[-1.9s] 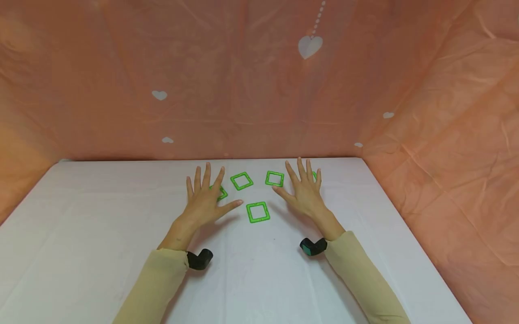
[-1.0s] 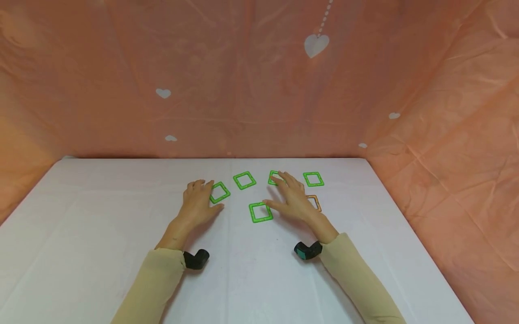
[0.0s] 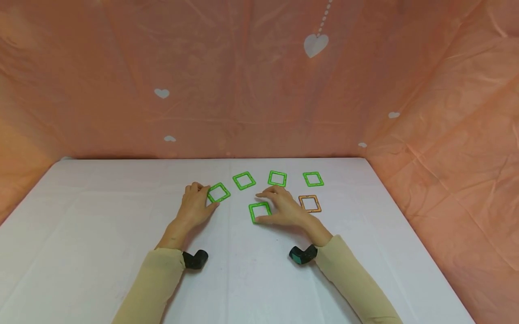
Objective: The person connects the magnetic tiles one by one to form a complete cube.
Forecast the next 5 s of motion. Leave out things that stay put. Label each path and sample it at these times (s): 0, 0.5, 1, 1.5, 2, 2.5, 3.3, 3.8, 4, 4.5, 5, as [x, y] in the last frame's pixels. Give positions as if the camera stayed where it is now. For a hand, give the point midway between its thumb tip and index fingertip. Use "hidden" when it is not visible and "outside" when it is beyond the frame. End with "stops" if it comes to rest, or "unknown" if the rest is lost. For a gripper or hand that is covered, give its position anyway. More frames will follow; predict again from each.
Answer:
green square magnetic tile: [218, 193] [219, 194] [223, 197] [230, 201] [235, 202] [240, 204] [244, 204] [246, 204] stops
green square magnetic tile: [260, 212] [261, 212] [261, 211] [262, 207] [262, 204] [264, 202] [264, 201] stops
left hand: [209, 194] [211, 196] [215, 199] [222, 202] [227, 203] [232, 204] [236, 204] stops
right hand: [253, 209] [251, 214] [251, 213] [254, 208] [256, 203] [258, 199] [263, 196] [265, 194] [265, 194] stops

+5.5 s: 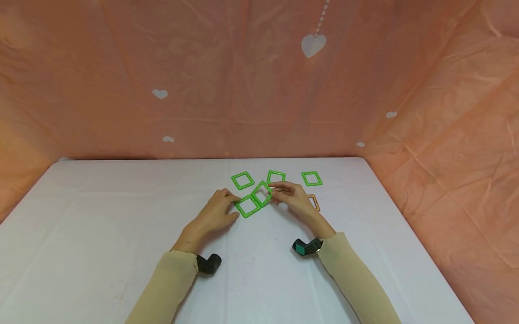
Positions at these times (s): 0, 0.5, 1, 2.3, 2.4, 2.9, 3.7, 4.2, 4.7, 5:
green square magnetic tile: [262, 194] [261, 193] [257, 192] [247, 194] [246, 194] [242, 194] stops
right hand: [268, 190] [267, 188] [266, 188] [255, 191] [254, 191] [249, 190] [250, 176] [246, 176] stops

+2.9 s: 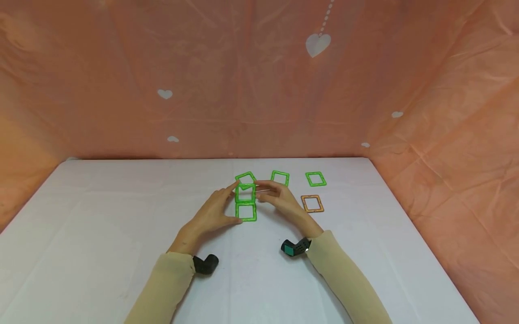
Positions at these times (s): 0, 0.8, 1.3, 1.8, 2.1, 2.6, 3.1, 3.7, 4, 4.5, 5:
green square magnetic tile: [247, 180] [247, 180] [247, 180] [246, 180] [246, 181] [250, 182] [256, 182] [262, 182] [264, 182] [267, 184] [269, 190]
right hand: [253, 190] [254, 176] [250, 176] [248, 178] [249, 179] [250, 181] [254, 182] [259, 181] [261, 182] [265, 184] [265, 186]

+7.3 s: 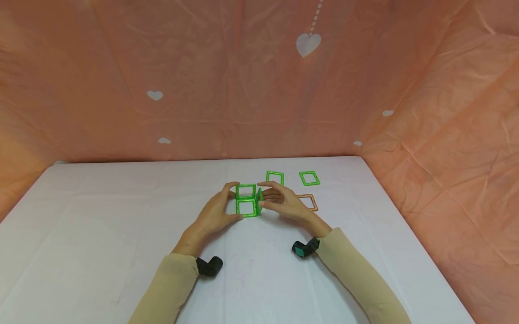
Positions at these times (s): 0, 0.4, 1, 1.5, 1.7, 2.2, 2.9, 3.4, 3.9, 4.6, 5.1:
green square magnetic tile: [259, 201] [257, 200] [257, 200] [259, 198] [259, 197] [258, 195] [258, 191] [254, 191] stops
left hand: [238, 200] [238, 200] [238, 199] [235, 194] stops
right hand: [257, 194] [254, 194] [255, 195] [258, 195] [259, 195] [259, 191] [261, 188] [257, 187] [257, 186] [254, 186] [263, 182]

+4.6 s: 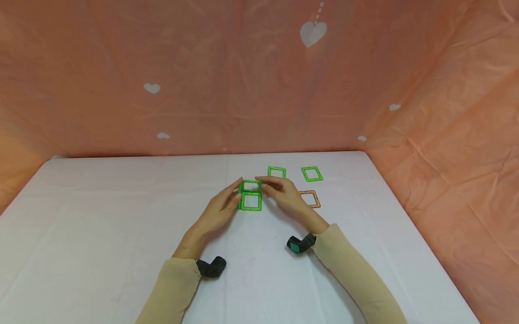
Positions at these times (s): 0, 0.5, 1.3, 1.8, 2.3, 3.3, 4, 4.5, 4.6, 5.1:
green square magnetic tile: [277, 174] [277, 174] [276, 174] [275, 183] [272, 189] [266, 194] [262, 196] stops
right hand: [255, 183] [265, 179] [267, 175] [267, 180] [264, 185] [261, 192] stops

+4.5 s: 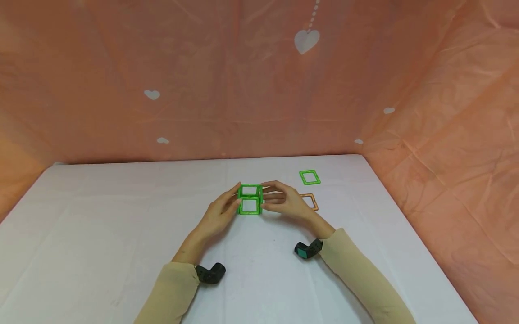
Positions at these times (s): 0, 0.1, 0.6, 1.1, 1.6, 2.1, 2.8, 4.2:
green square magnetic tile: [239, 199] [239, 199] [239, 199] [239, 199] [239, 199] [240, 200] [243, 204] [250, 207]

